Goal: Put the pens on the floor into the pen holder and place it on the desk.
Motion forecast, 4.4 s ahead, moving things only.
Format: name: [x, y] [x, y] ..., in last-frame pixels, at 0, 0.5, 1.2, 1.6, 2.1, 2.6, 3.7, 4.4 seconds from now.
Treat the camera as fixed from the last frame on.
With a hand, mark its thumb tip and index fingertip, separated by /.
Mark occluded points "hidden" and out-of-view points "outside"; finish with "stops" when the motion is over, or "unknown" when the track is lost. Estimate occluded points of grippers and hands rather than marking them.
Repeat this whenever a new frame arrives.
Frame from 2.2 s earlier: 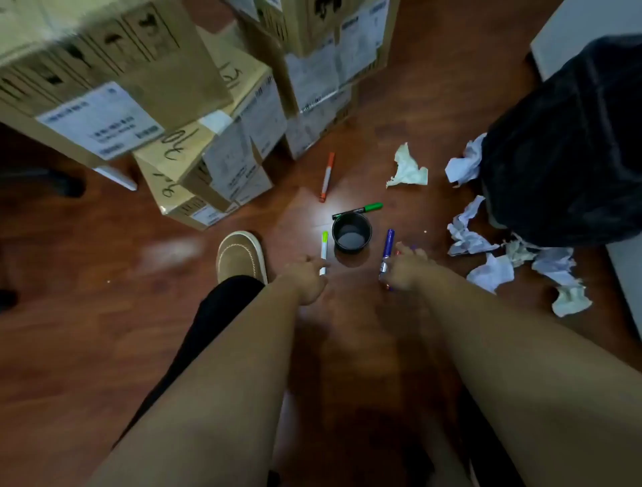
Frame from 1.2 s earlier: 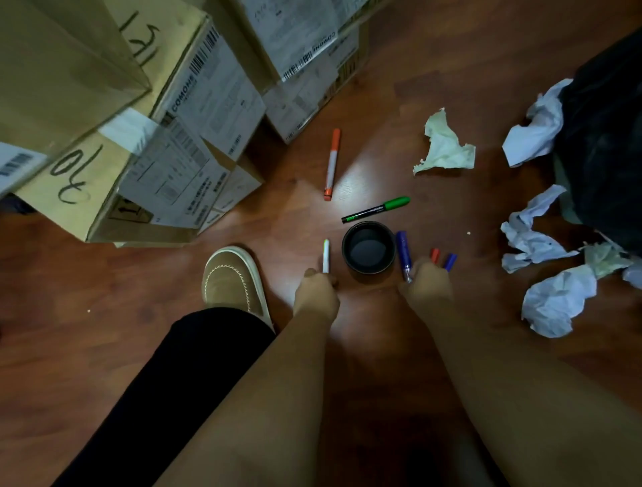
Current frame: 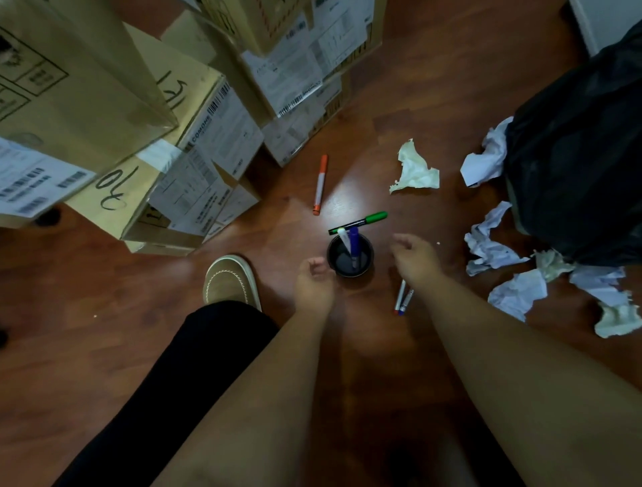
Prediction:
slim red-capped marker: [402, 290] [402, 290] [407, 287] [394, 282] [410, 280] [330, 246] [340, 250] [340, 250]
slim blue-capped white marker: [408, 297] [425, 291] [454, 299] [449, 307] [454, 294] [403, 235] [365, 263] [365, 263]
black marker with green cap: [358, 223] [358, 223] [358, 223] [358, 223] [358, 223] [358, 223] [387, 234] [367, 232]
orange-capped white marker: [320, 185] [320, 185] [320, 185] [320, 185] [320, 185] [320, 185] [315, 204] [302, 240]
left hand: [327, 275]/[324, 264] [406, 312]/[408, 293] [411, 292]/[403, 286] [385, 307]/[397, 294] [400, 290]/[404, 272] [339, 239]/[321, 223] [309, 226]/[307, 224] [336, 257]/[330, 248]
right hand: [393, 246]/[391, 236] [418, 293]/[417, 289] [443, 296]/[451, 277] [440, 303]/[442, 283] [446, 293]/[442, 271] [403, 228]/[410, 202] [402, 245]/[399, 240] [356, 224]/[364, 228]

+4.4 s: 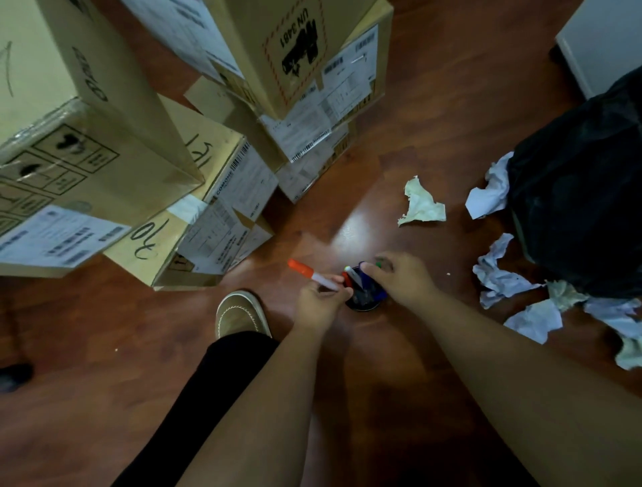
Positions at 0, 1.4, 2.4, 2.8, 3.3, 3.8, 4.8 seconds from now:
orange-capped white marker: [316, 276] [422, 301] hidden hidden hidden hidden hidden
black mesh pen holder: [363, 291] [376, 291] [541, 283] hidden hidden hidden hidden
left hand: [349, 293]/[343, 285] [375, 314]/[362, 270] [552, 309]/[538, 129] unknown
right hand: [367, 261]/[375, 263] [419, 300]/[422, 305] [549, 302]/[554, 194] unknown

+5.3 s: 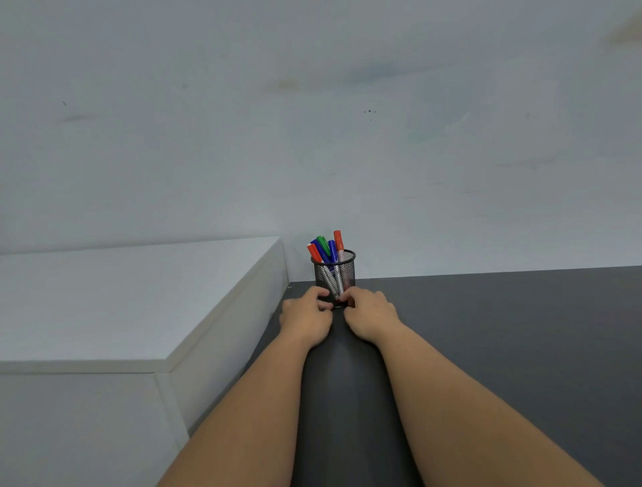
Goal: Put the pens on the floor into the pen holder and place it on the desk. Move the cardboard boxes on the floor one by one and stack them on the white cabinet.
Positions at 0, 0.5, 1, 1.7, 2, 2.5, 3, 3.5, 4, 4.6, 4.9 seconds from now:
left hand: [324, 310]/[327, 291] [323, 306]/[320, 279] [332, 362]/[314, 336] unknown
right hand: [350, 308]/[339, 298] [345, 302]/[344, 285] [350, 327]/[353, 319] outside unknown

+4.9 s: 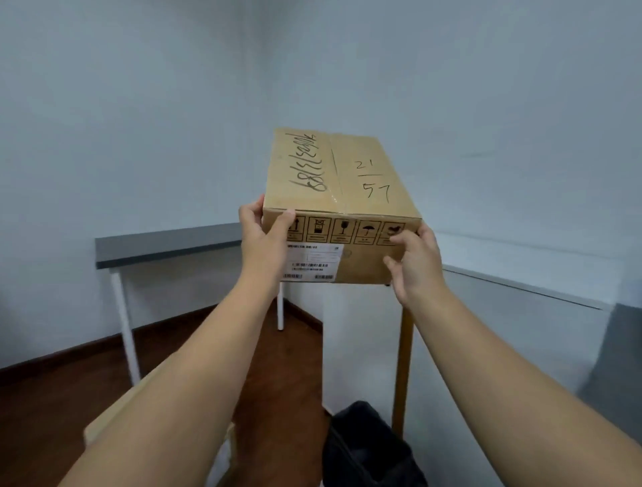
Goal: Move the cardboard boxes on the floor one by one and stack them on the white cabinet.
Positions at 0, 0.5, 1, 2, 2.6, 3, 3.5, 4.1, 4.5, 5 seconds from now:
cardboard box marked 21/57: [339, 206] [470, 233] [438, 224] [400, 211] [381, 212] [394, 203] stops
plain-topped cardboard box with shipping labels: [125, 417] [125, 417] [125, 417] [125, 417] [125, 417] [125, 417] [125, 417] [125, 417] [146, 346] [174, 310]
left hand: [290, 211]/[272, 199] [413, 235]/[395, 217] [409, 259]/[393, 230] [397, 244]/[388, 237] [385, 238]/[380, 235] [374, 258]/[370, 247] [244, 337]/[243, 331] [102, 419]/[75, 418] [124, 425]/[98, 429] [171, 386]/[144, 378]
right hand: [390, 244]/[398, 217] [501, 253]/[529, 224] [473, 256]/[494, 225] [413, 242]/[431, 224] [414, 241]/[415, 232] [422, 233]/[421, 240] [292, 296]/[290, 300] [199, 422]/[212, 428] [185, 428]/[204, 431] [233, 401]/[244, 384]

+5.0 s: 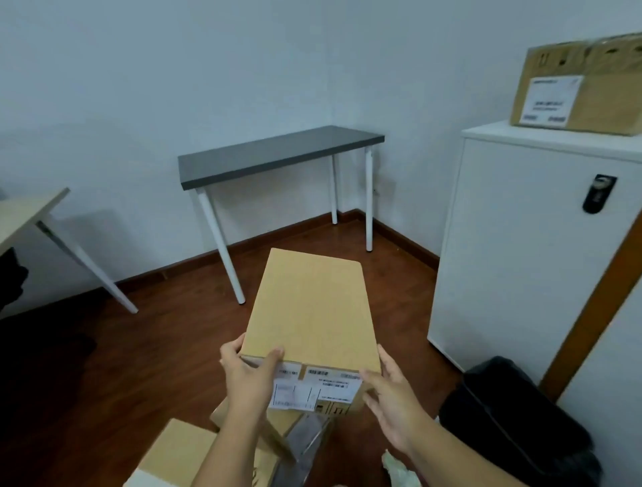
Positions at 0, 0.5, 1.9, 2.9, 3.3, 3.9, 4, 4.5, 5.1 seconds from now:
plain-topped cardboard box with shipping labels: [311, 326] [602, 122] outside outside stops
cardboard box with white tape stripe: [176, 460] [176, 460] [176, 460] [176, 460] [176, 460] [176, 460] [176, 460] outside [80, 451]
left hand: [282, 348]/[249, 336] [525, 189]/[475, 143] outside [627, 162]/[603, 146] [377, 251]/[364, 237] outside outside outside outside
right hand: [359, 372]/[368, 346] outside outside outside [490, 213]/[481, 215] [272, 408]/[274, 406] [263, 426]/[265, 423] [253, 476]/[269, 451] [200, 399]/[207, 361]

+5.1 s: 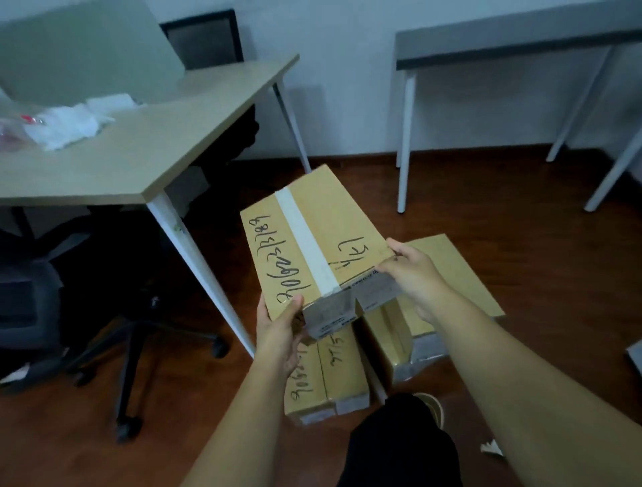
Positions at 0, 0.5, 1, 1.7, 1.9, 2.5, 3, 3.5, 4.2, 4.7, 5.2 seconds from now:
plain-topped cardboard box with shipping labels: [446, 291] [446, 291] [446, 291] [446, 291] [446, 291] [446, 291] [446, 291] [446, 291] [446, 291] [446, 291] [427, 289]
left hand: [300, 300]/[278, 288] outside/[613, 9] unknown

